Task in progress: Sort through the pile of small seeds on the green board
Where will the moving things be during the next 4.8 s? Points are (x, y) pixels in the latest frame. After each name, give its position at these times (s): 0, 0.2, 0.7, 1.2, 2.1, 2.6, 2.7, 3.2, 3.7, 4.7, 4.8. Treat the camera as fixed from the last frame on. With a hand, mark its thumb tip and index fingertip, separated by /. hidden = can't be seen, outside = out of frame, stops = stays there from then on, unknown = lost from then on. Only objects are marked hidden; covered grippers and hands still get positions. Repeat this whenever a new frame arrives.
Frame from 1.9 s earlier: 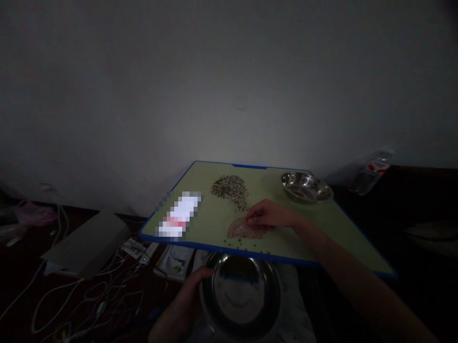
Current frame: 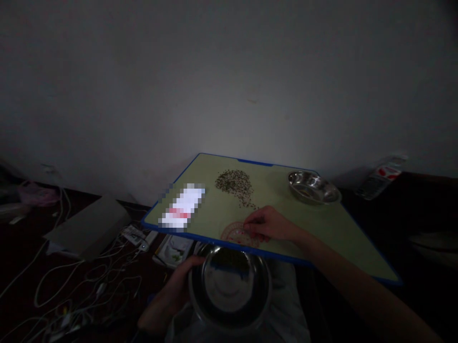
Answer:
clear pink plastic protractor: (239, 234) (239, 235) (255, 231) (238, 202) (238, 192) (256, 193) (255, 194) (247, 196) (245, 201) (244, 204) (243, 205)
large stainless steel bowl: (230, 285) (231, 285) (233, 285) (233, 285) (239, 287) stops
right hand: (247, 228)/(245, 232) (247, 229)/(245, 234) (264, 226)/(260, 228) (244, 198)/(243, 201) (246, 189)/(244, 193) (259, 185)/(256, 188) (256, 187)/(254, 190) (252, 190)/(252, 196) (251, 194)/(251, 200) (248, 197)/(249, 202) (248, 199)/(250, 205)

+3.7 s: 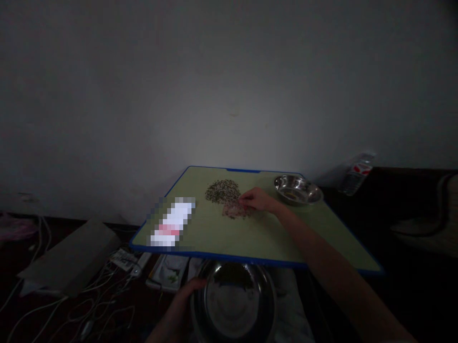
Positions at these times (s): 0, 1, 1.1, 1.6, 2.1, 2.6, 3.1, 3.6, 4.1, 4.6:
clear pink plastic protractor: (235, 210) (234, 213) (233, 215) (233, 214) (232, 219) (233, 220) (248, 226) (250, 220) (248, 223) (251, 219)
right hand: (240, 203)/(241, 208) (237, 206)/(239, 211) (237, 208)/(240, 214) (237, 209)/(238, 213) (236, 212)/(236, 216) (236, 214)/(235, 217) (254, 219)/(252, 221) (257, 213)/(257, 216) (255, 218)/(254, 219) (258, 213)/(258, 214)

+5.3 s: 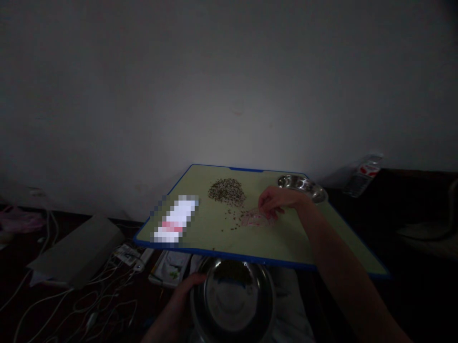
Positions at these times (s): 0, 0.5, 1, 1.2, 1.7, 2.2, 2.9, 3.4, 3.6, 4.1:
clear pink plastic protractor: (253, 217) (252, 220) (251, 220) (250, 221) (238, 225) (230, 231) (224, 242) (237, 213) (246, 207) (236, 210)
large stainless steel bowl: (233, 298) (232, 297) (231, 298) (231, 298) (226, 296) stops
left hand: (208, 275)/(212, 284) (207, 277)/(212, 282) (206, 276)/(209, 282) (205, 276)/(208, 284) (201, 273)/(205, 278) (198, 272)/(204, 275) (194, 271)/(198, 277) (197, 271)/(201, 276) stops
right hand: (264, 212)/(263, 214) (259, 215)/(259, 217) (258, 216)/(258, 217) (256, 217)/(256, 219) (244, 222)/(246, 222) (235, 227)/(237, 228) (229, 237)/(230, 236) (243, 213)/(242, 214) (253, 202)/(251, 204) (241, 209)/(239, 210)

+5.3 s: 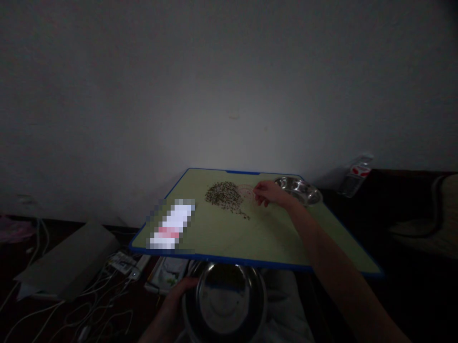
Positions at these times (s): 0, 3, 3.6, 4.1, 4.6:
clear pink plastic protractor: (250, 194) (244, 218) stops
large stainless steel bowl: (225, 302) (234, 305) stops
left hand: (201, 278)/(205, 284) (208, 285)/(213, 291) unknown
right hand: (253, 192)/(256, 195) (248, 213)/(249, 215) (248, 214)/(250, 215) (248, 215)/(250, 216) (250, 220)/(251, 219)

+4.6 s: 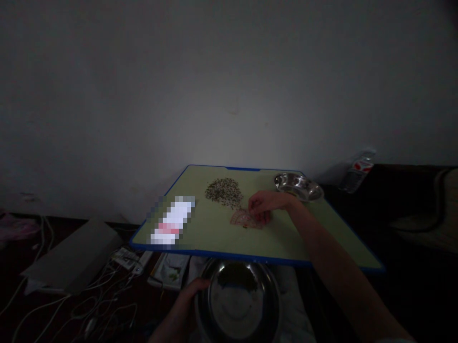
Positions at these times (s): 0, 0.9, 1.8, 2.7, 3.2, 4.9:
clear pink plastic protractor: (245, 218) (241, 244) (263, 221) (265, 228) (263, 226) (250, 222)
right hand: (251, 216)/(251, 216) (250, 242)/(247, 238) (271, 221)/(269, 218) (279, 229)/(278, 232) (275, 228)/(276, 231) (256, 226)/(258, 228)

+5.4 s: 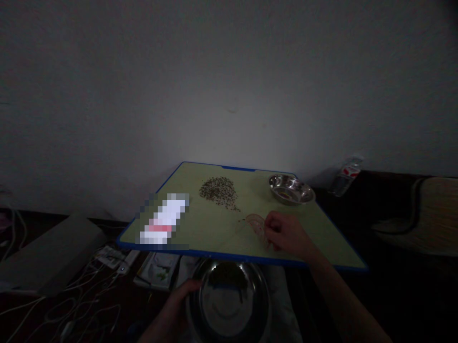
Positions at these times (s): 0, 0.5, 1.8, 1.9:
clear pink plastic protractor: (258, 227) (261, 229) (260, 243) (258, 245)
right hand: (266, 230)/(268, 232) (265, 228)/(270, 230) (270, 240)/(266, 241) (267, 243)/(263, 244)

